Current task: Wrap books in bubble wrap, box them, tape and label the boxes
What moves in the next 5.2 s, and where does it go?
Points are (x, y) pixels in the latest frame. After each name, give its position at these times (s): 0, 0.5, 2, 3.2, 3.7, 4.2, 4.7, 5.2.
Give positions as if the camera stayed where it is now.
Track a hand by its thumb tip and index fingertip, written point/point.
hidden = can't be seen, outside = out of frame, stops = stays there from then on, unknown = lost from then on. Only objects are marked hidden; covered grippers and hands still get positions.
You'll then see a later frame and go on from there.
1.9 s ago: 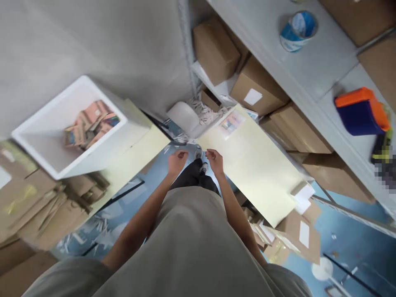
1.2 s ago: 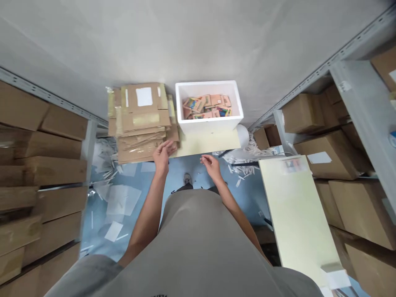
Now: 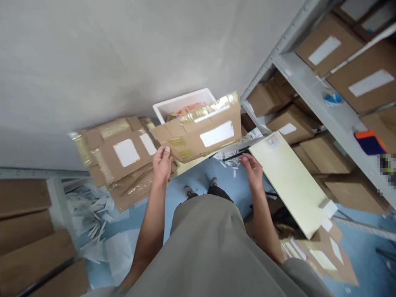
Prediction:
small cardboard box with white label: (199, 130) (260, 163) (299, 174) (292, 177) (283, 174) (286, 175) stops
orange and blue tape dispenser: (370, 142) (370, 142) (370, 142) (370, 142) (370, 142) (370, 142) (367, 140) (332, 165)
left hand: (169, 147)/(170, 148) (253, 150)/(249, 151) (310, 163)/(302, 161) (303, 168)/(309, 163) (294, 164)/(295, 159) (303, 162)/(306, 157) (377, 146)/(380, 145) (322, 167)/(319, 165)
right hand: (245, 157)/(243, 155) (287, 182)/(284, 182) (334, 184)/(323, 183) (328, 188)/(322, 188) (317, 184)/(311, 185) (322, 182)/(317, 181) (365, 143)/(370, 143) (332, 166)/(321, 165)

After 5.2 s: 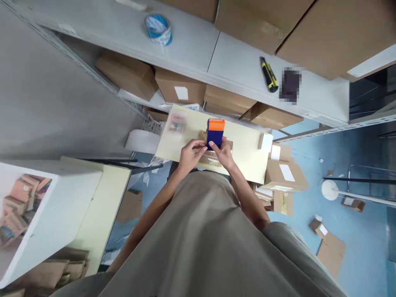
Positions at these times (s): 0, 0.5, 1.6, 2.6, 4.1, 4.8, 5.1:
orange and blue tape dispenser: (215, 134) (206, 147) (206, 160) (213, 142) hidden (263, 155) (253, 154)
left hand: (205, 148)/(204, 144) (199, 155)/(199, 152) (198, 147)/(198, 151) (195, 138)/(194, 143) (217, 157)/(209, 136) (224, 152)/(213, 138) (213, 156)/(207, 136)
right hand: (211, 141)/(211, 137) (203, 153)/(205, 151) (206, 165)/(212, 163) (205, 142)/(219, 147) unknown

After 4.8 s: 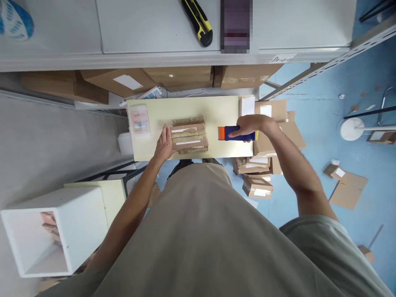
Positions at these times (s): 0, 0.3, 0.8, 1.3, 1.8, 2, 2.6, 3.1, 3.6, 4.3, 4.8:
small cardboard box with white label: (188, 135) (189, 136) (189, 136) (186, 140) (177, 146) (177, 146) (183, 136) (193, 134) (177, 129) (176, 131) (171, 132)
orange and blue tape dispenser: (235, 133) (229, 130) (218, 121) (203, 109) (133, 6) (130, 8) (133, 12) stops
left hand: (187, 144)/(174, 129) (184, 148)/(169, 128) (181, 146)/(169, 127) (184, 129)/(179, 109) (159, 81)/(134, 40) (163, 111)/(149, 92) (177, 138)/(174, 136) (174, 138)/(177, 131) (165, 142)/(163, 139) (161, 128)/(163, 126) (164, 136)/(158, 130)
right hand: (226, 139)/(239, 138) (224, 135)/(232, 132) unknown

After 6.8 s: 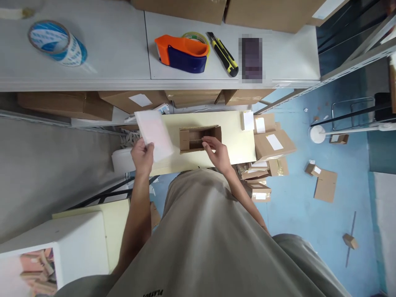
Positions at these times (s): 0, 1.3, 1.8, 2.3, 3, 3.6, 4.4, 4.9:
orange and blue tape dispenser: (182, 53) (182, 53) (182, 53) (182, 53) (182, 53) (182, 53) (182, 50) (202, 145)
bubble-wrapped book: (155, 135) (194, 141) (197, 142) (200, 143) hidden hidden hidden hidden
left hand: (153, 144)/(152, 137) (192, 153)/(187, 142) (190, 155)/(187, 143) (196, 158)/(191, 142) (188, 146)/(188, 141) (192, 150)/(190, 146) (182, 110)/(186, 112) (201, 158)/(199, 156)

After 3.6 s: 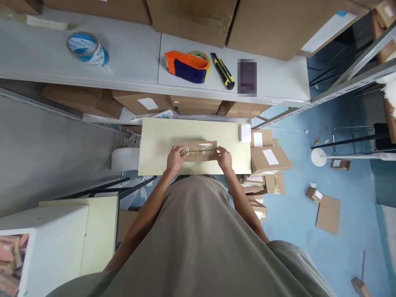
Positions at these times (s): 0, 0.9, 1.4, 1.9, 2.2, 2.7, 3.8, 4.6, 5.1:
orange and blue tape dispenser: (187, 66) (187, 65) (195, 147) (199, 161) (199, 165) (198, 167) (202, 152) (216, 151) (242, 149)
left hand: (186, 153)/(185, 150) (177, 111)/(182, 113) (192, 159)/(191, 158) (189, 152)/(189, 151) (191, 157)/(190, 157) (183, 158)/(184, 160) (181, 150)/(181, 151) (187, 150)/(185, 152) (189, 150)/(186, 153)
right hand: (217, 152)/(215, 149) (189, 79)/(193, 68) (192, 154)/(194, 153) (198, 168)/(203, 164) (200, 175)/(205, 169) (196, 171)/(207, 170) (195, 154)/(206, 154) (213, 156)/(219, 155) (237, 154)/(245, 150)

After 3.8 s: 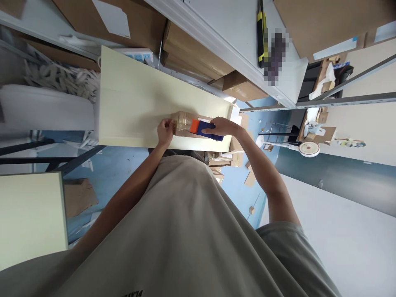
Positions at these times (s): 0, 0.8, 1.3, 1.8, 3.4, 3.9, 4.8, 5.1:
small cardboard box with white label: (189, 125) (189, 125) (189, 125) (189, 125) (198, 127) (198, 129) (200, 117) (200, 117)
orange and blue tape dispenser: (207, 130) (216, 131) (234, 131) hidden outside stops
left hand: (173, 121)/(172, 122) (183, 123)/(179, 124) (185, 123)/(181, 125) (186, 123)/(183, 124) (188, 127)/(184, 126) (188, 128)/(186, 126) unknown
right hand: (202, 132)/(211, 134) (217, 137)/(220, 135) (231, 136)/(236, 134) unknown

